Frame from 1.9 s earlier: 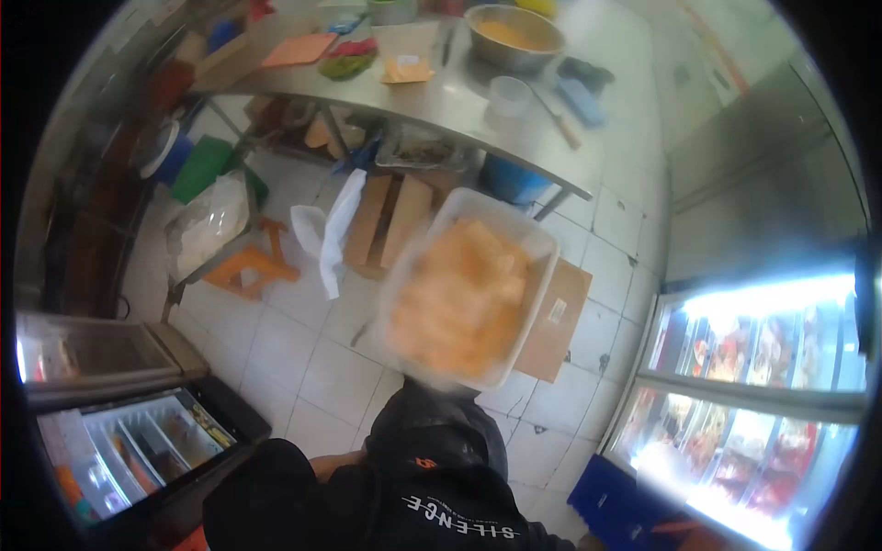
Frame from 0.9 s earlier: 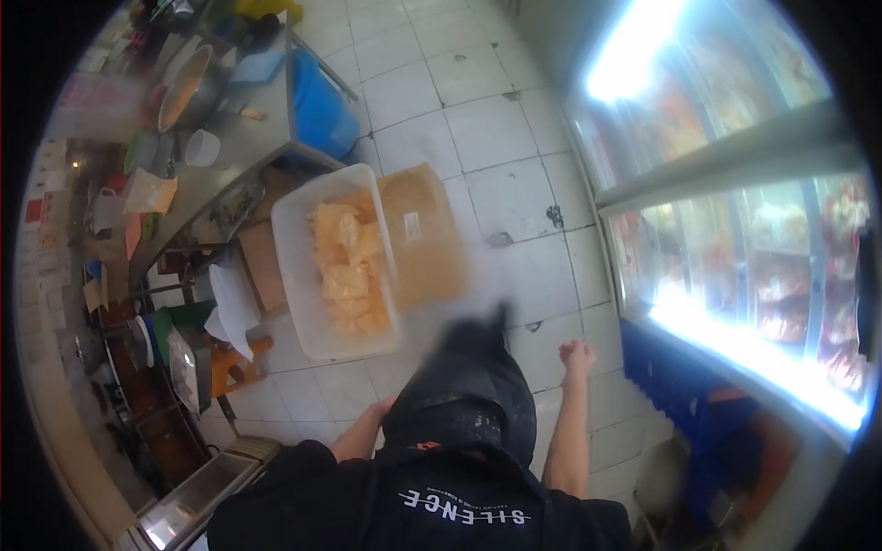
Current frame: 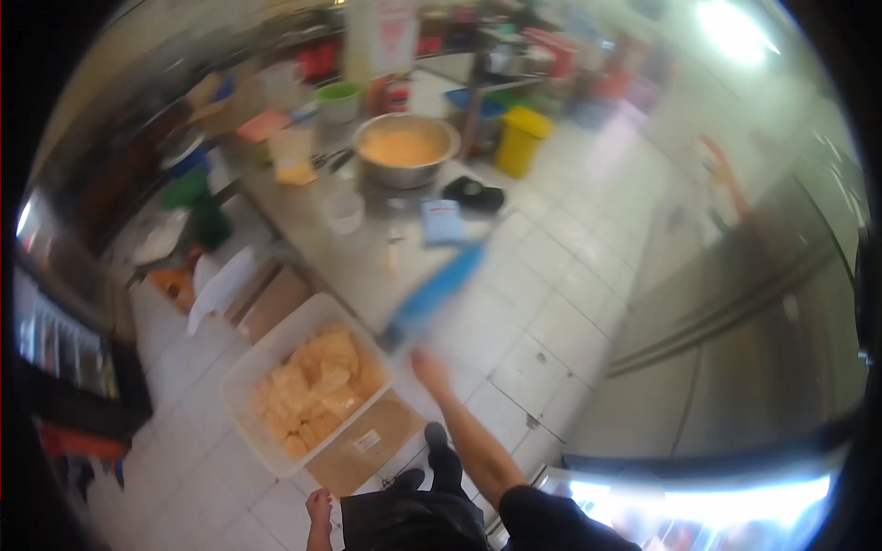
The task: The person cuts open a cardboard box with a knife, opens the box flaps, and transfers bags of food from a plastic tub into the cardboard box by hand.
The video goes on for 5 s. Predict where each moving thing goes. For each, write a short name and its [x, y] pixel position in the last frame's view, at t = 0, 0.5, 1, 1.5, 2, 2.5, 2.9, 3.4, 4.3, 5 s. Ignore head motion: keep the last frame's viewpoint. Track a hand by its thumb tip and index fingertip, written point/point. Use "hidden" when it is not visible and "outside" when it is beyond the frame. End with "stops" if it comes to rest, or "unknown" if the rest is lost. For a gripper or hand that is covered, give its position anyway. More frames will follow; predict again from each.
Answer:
wooden-handled kitchen knife: [395, 241] [392, 245] [447, 335] [432, 404] [434, 407] [449, 421] [473, 450] [470, 462] [480, 480] [487, 464]
large cardboard box with yellow tape and white label: [367, 444] [367, 444] [367, 444] [367, 444] [364, 453] [370, 458] [385, 466] [387, 466] [400, 470] [400, 465]
left hand: [328, 490]/[331, 490] outside outside [312, 497]/[315, 499] [314, 481]/[321, 483] [327, 495]/[332, 497] [367, 525]/[357, 523] [354, 522]/[346, 518] [342, 516]/[345, 509] [394, 541]/[391, 539]
right hand: [418, 349]/[423, 348] [378, 258]/[389, 243] [428, 362]/[432, 369] [417, 417]/[422, 422] [416, 417]/[418, 425] [432, 430]/[432, 437] [457, 453]/[456, 454] [457, 464]/[454, 465] [467, 481]/[460, 481] [476, 465]/[474, 464]

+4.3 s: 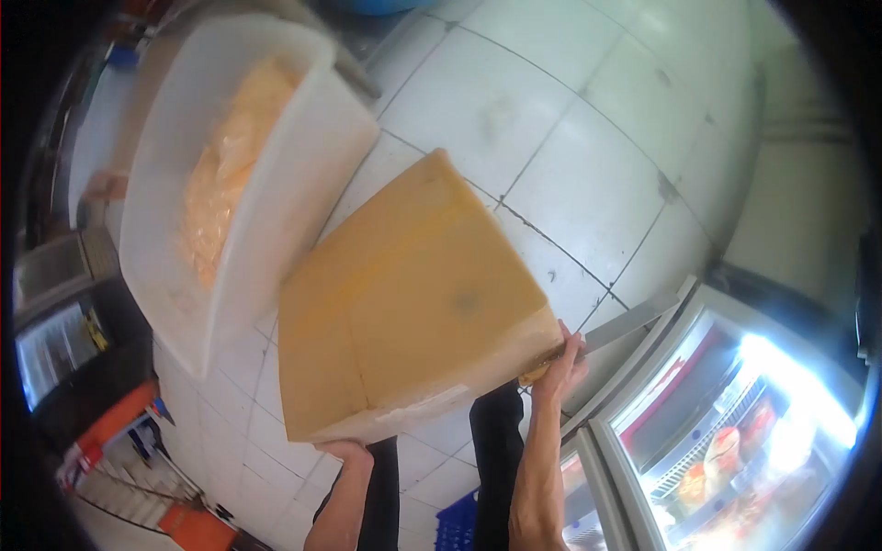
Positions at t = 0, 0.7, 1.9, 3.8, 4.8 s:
wooden-handled kitchen knife: [611, 329] [631, 283] [379, 332] stops
plastic bag of orange food: [263, 120] [263, 120] [263, 120] hidden [143, 58]
left hand: [308, 432]/[321, 407] [422, 455]/[420, 444] [129, 291]/[128, 300] unknown
right hand: [580, 332]/[560, 329] [603, 287]/[594, 280] [163, 254]/[158, 226] unknown

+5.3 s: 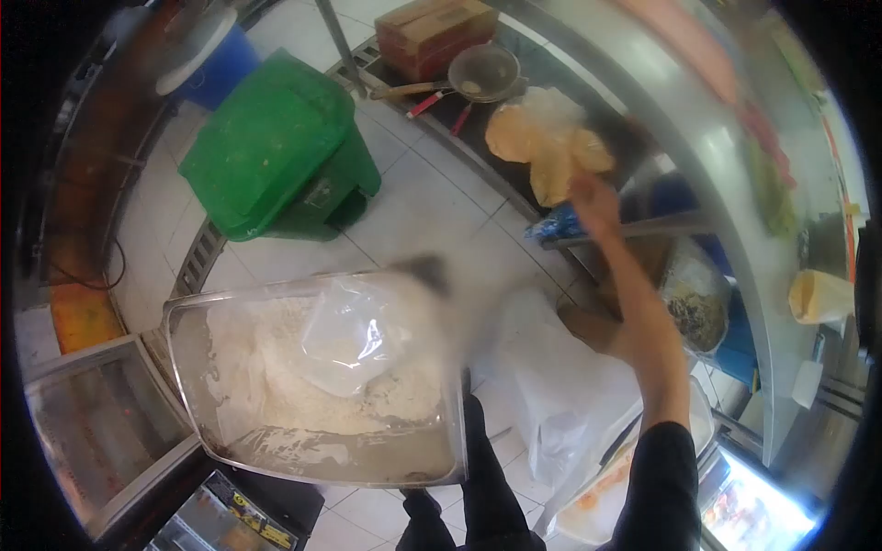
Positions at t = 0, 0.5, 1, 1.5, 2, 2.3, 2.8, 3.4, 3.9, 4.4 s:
plastic bag of orange food: hidden hidden [605, 458] [613, 487] [649, 477] [566, 258] hidden hidden hidden hidden
plastic bag of orange food: hidden hidden hidden hidden hidden hidden hidden [649, 506] [649, 506] [624, 488]
left hand: [405, 503]/[398, 507] [374, 543]/[373, 541] outside outside [457, 526]/[412, 519] [449, 519]/[403, 511] [473, 526]/[435, 520] outside [599, 508]/[595, 501] [598, 490]/[592, 480]
right hand: [577, 190]/[578, 181] outside [597, 478]/[605, 478] [613, 494]/[613, 497] [666, 513]/[660, 504] [597, 260]/[594, 258] [613, 512]/[604, 504] outside [626, 546]/[629, 542] [636, 463]/[641, 458]

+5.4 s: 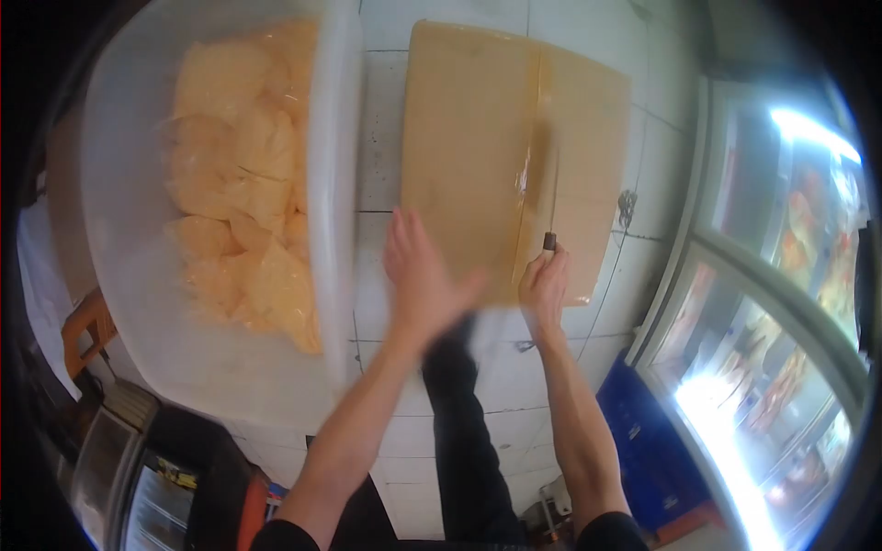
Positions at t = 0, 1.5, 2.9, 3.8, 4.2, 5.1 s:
wooden-handled kitchen knife: [553, 207] [514, 355] [622, 331] [579, 324] [499, 330] [494, 329]
large cardboard box with yellow tape and white label: [513, 165] [527, 231] [520, 245] [505, 213] [503, 238] [498, 223]
left hand: [469, 280]/[416, 216] [477, 263]/[424, 181] [571, 247]/[527, 223] [543, 215]/[529, 211] [543, 225]/[518, 238] [539, 236]/[526, 230]
right hand: [537, 253]/[556, 236] [503, 398]/[511, 403] [590, 360]/[583, 363] [557, 366]/[540, 364] [495, 370]/[500, 365] [477, 363]/[481, 366]

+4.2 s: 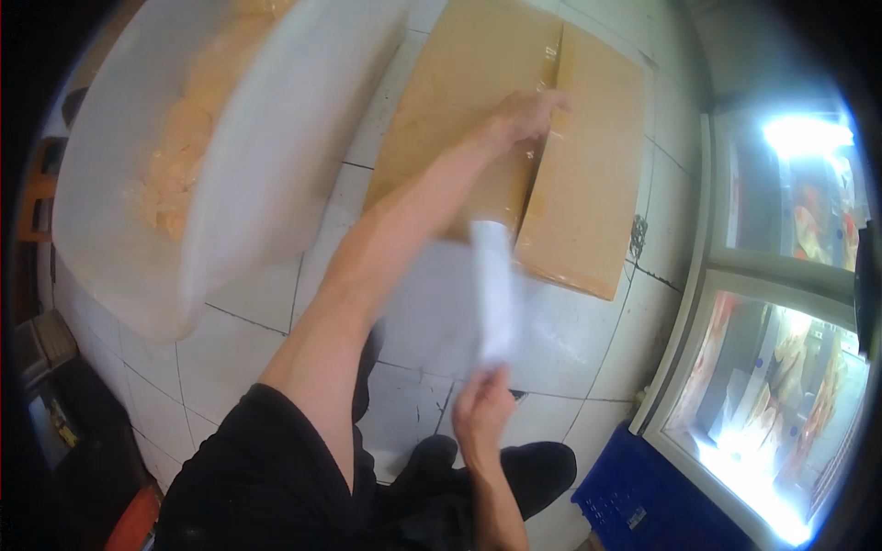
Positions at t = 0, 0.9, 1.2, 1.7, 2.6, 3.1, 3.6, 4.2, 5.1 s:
wooden-handled kitchen knife: [492, 307] [484, 297] [487, 289] [527, 326] [640, 335] [564, 318] [504, 313] [532, 359] [792, 76]
large cardboard box with yellow tape and white label: [517, 145] [508, 144] [515, 143] [501, 145] [544, 147] [537, 145] [537, 155] [529, 140] [567, 106]
left hand: [569, 104]/[539, 116] [561, 146]/[544, 146] [565, 165]/[551, 157] [615, 189]/[601, 152] [530, 207]/[508, 140] [528, 209]/[531, 200] [551, 207]/[536, 202] [557, 197]/[537, 192] [736, 130]/[708, 76]
right hand: [479, 363]/[487, 362] [452, 341]/[458, 353] [459, 335]/[467, 350] [489, 340]/[492, 354] [634, 372]/[602, 389] [564, 330]/[539, 331] [478, 326]/[461, 346] [530, 398]/[534, 402] [802, 141]/[796, 137]

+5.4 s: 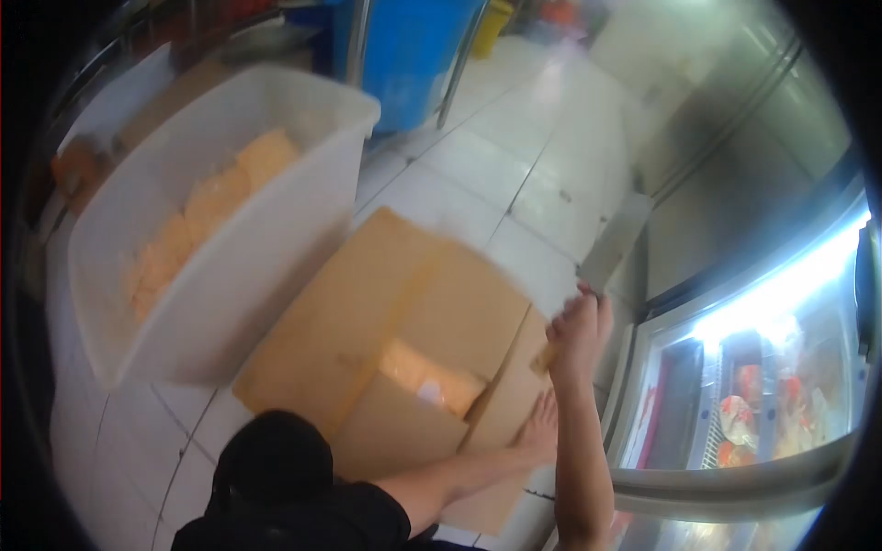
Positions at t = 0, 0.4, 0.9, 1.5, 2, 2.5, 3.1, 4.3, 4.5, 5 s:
wooden-handled kitchen knife: [608, 253] [497, 279] [482, 276] [500, 290] [480, 283] [461, 304] [578, 199] [430, 353] [421, 358] [167, 197]
large cardboard box with yellow tape and white label: [407, 369] [431, 376] [413, 377] [423, 375] [380, 351] [391, 364] [380, 384] [359, 342] [312, 308] [168, 189]
left hand: [577, 434]/[583, 395] [530, 480]/[547, 448] [520, 488]/[535, 469] [373, 345]/[380, 307] [270, 258]/[294, 227] [332, 341]/[319, 339] [235, 490]/[231, 453] [249, 463]/[260, 446] [233, 475]/[244, 456] [124, 478]/[144, 458]
right hand: [584, 297]/[578, 288] [469, 297]/[464, 300] [446, 305]/[444, 307] [488, 310]/[484, 309] [465, 304]/[469, 313] [467, 356]/[486, 343] [550, 228]/[567, 235] [418, 410]/[430, 402] [400, 399]/[418, 398] [120, 265]/[140, 254]

